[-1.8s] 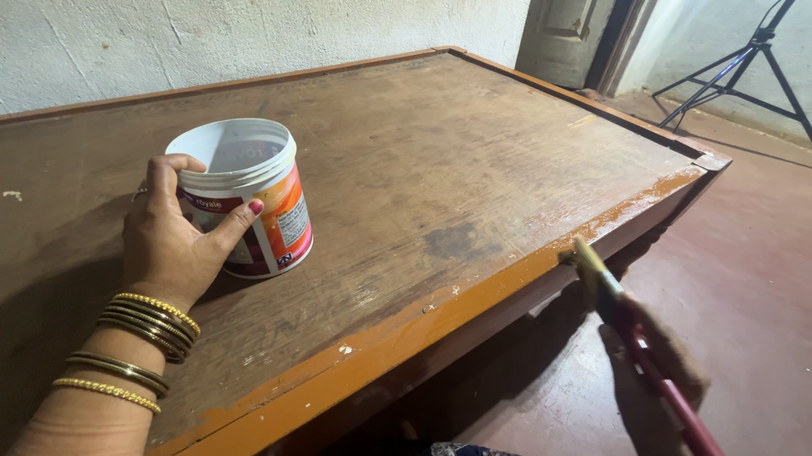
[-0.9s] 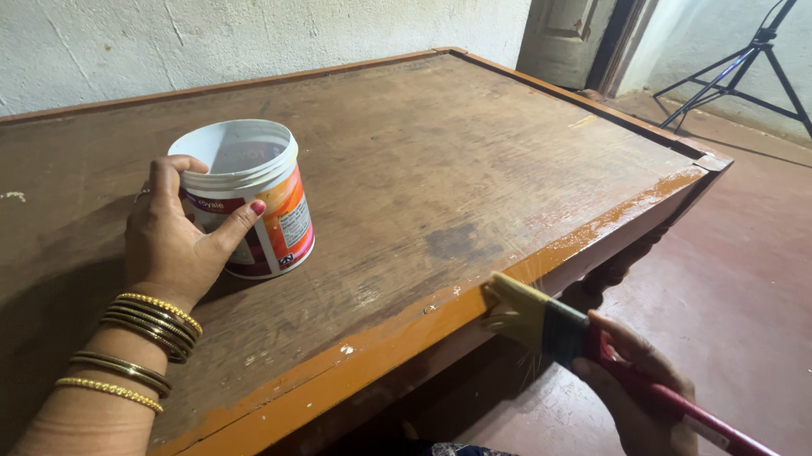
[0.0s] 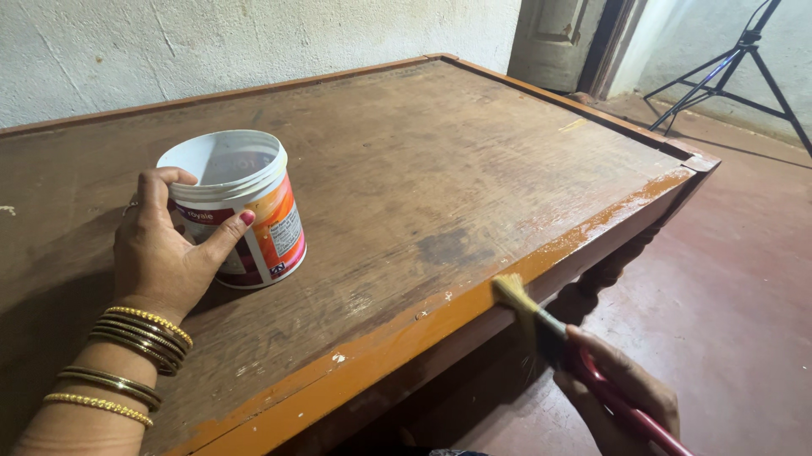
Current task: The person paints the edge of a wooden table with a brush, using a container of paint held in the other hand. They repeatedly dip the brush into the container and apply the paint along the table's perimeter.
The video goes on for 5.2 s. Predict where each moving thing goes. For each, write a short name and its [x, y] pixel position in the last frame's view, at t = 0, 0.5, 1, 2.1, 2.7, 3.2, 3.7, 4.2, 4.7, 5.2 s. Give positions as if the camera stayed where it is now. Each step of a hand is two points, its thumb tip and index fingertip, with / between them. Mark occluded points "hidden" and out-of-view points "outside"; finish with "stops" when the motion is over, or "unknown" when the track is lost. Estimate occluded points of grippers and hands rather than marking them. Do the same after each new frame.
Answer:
paintbrush with red handle: [581, 364] [605, 353] [636, 334] [632, 340] [628, 355] [608, 344] [627, 318] [592, 349] [609, 329] [633, 312]
right hand: [566, 381]/[577, 337] [585, 367]/[600, 319] [612, 338]/[643, 304] [607, 339]/[632, 305] [606, 364]/[623, 317] [592, 354]/[606, 311] [611, 335]/[641, 301] [570, 356]/[584, 321] [601, 342]/[621, 303] [624, 333]/[653, 296]

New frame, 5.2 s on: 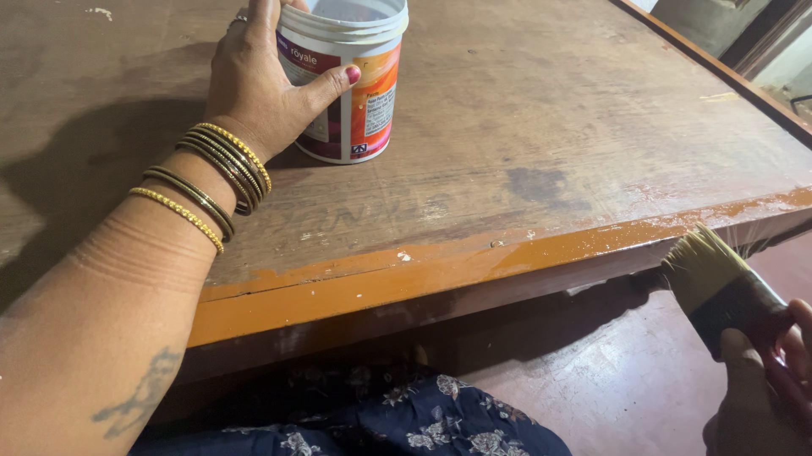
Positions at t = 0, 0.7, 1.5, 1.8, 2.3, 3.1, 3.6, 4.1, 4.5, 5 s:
paintbrush with red handle: [755, 323] [757, 314] [739, 305] [764, 298] [706, 346] outside [754, 350] [787, 351] [804, 323] [797, 322]
left hand: [350, 77]/[302, 5] [351, 75]/[299, 10] [356, 73]/[301, 14] [357, 74]/[303, 18] [350, 75]/[306, 13] [349, 76]/[353, 48] [351, 78]/[351, 45] [353, 75]/[354, 58] stops
right hand: [732, 342]/[792, 314] [726, 325]/[775, 302] [739, 333]/[777, 300] [740, 328]/[777, 315] [697, 369]/[741, 320] [782, 334]/outside [706, 325]/[754, 296] [749, 358]/[793, 311] [770, 313]/outside [754, 296]/[803, 277]

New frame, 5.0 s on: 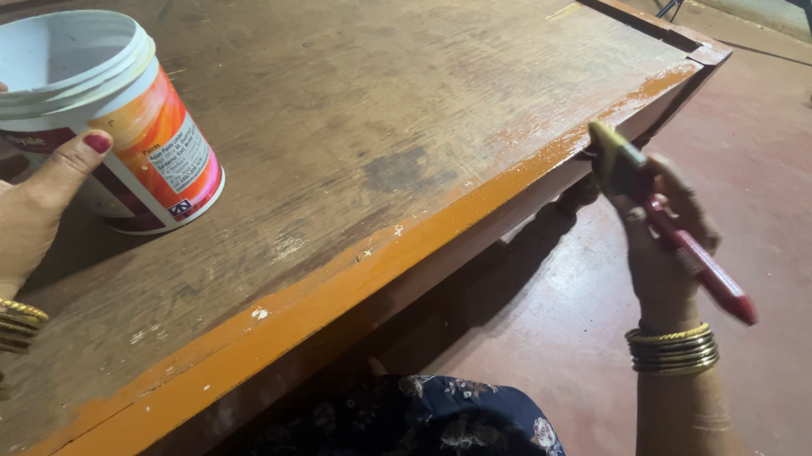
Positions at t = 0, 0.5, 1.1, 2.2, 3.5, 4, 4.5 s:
paintbrush with red handle: [660, 213] [714, 191] [691, 177] [693, 170] [727, 165] [668, 171] [744, 150]
left hand: [105, 135]/[100, 119] [110, 142]/[23, 100] [101, 148]/[6, 118] [103, 153]/[15, 122] [114, 152]/[23, 125] [107, 151]/[19, 119] [112, 152]/[37, 124]
right hand: [621, 201]/[650, 169] [674, 190]/[717, 141] [646, 170]/[688, 124] [649, 164]/[654, 162] [685, 155]/[705, 108] [627, 165]/[631, 120] [711, 155]/[718, 100]

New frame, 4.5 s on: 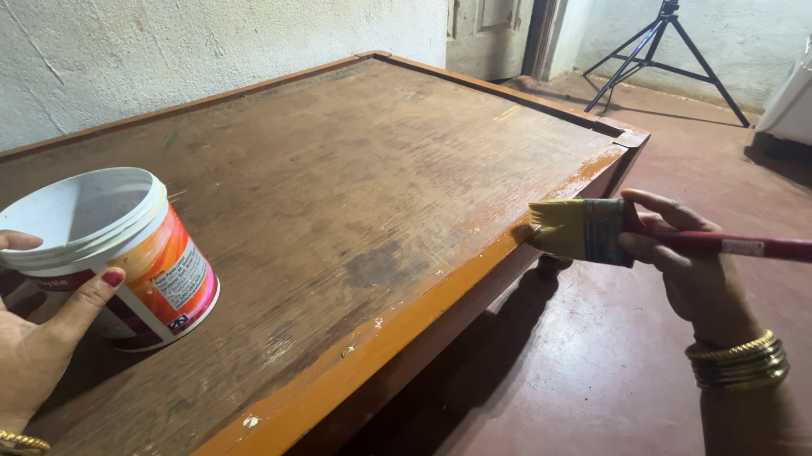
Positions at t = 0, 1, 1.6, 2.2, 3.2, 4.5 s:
paintbrush with red handle: [653, 237] [646, 192] [699, 191] [703, 165] [685, 172] [675, 154]
left hand: [112, 280]/[48, 263] [119, 270]/[119, 250] stops
right hand: [628, 242]/[627, 197] [615, 191]/[624, 157] [660, 198]/[659, 157] [679, 153]/[707, 134] [658, 181]/[654, 156] [643, 160]/[649, 131]

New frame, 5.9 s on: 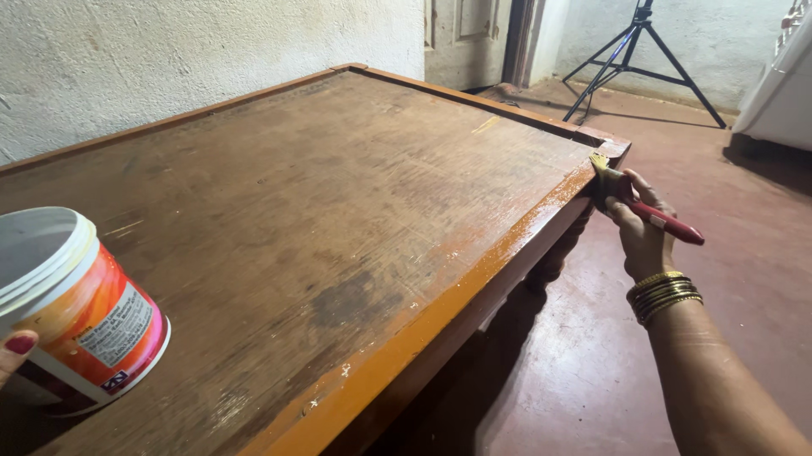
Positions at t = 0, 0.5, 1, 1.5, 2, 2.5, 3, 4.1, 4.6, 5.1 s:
paintbrush with red handle: [638, 205] [684, 216] [619, 242] [669, 218] [632, 211] [660, 205] [630, 238] [619, 313] [660, 263] [552, 299]
left hand: [51, 326]/[47, 301] [49, 328]/[47, 303] [54, 327]/[51, 305] [53, 330]/[52, 307] [55, 329]/[54, 309] [49, 329]/[47, 310] [49, 330]/[52, 312] [43, 333]/outside [53, 334]/outside [44, 339]/outside
right hand: [610, 203]/[624, 173] [657, 203]/[682, 179] [592, 239]/[601, 215] [642, 205]/[672, 182] [608, 208]/[629, 186] [635, 194]/[662, 170] [605, 230]/[625, 210] [614, 309]/[590, 267] [627, 249]/[656, 223] [524, 296]/[519, 257]

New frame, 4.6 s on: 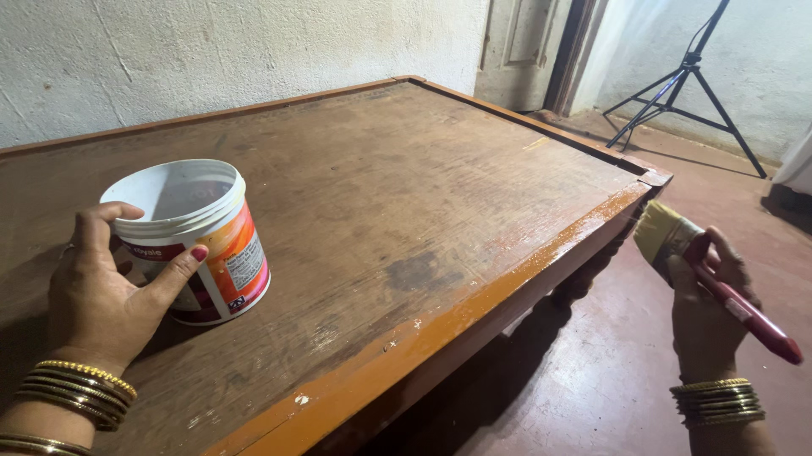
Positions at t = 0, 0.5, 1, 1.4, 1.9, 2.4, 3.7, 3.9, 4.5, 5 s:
paintbrush with red handle: [704, 272] [603, 290] [554, 393] [580, 375] [611, 367] [457, 435] [551, 451] outside outside [568, 432]
right hand: [674, 258]/[704, 237] [576, 285]/[577, 250] [530, 412]/[527, 358] [561, 378]/[561, 330] [583, 350]/[606, 320] outside/[442, 429] [515, 432]/[562, 388] outside/[447, 455] outside [531, 422]/[560, 376]

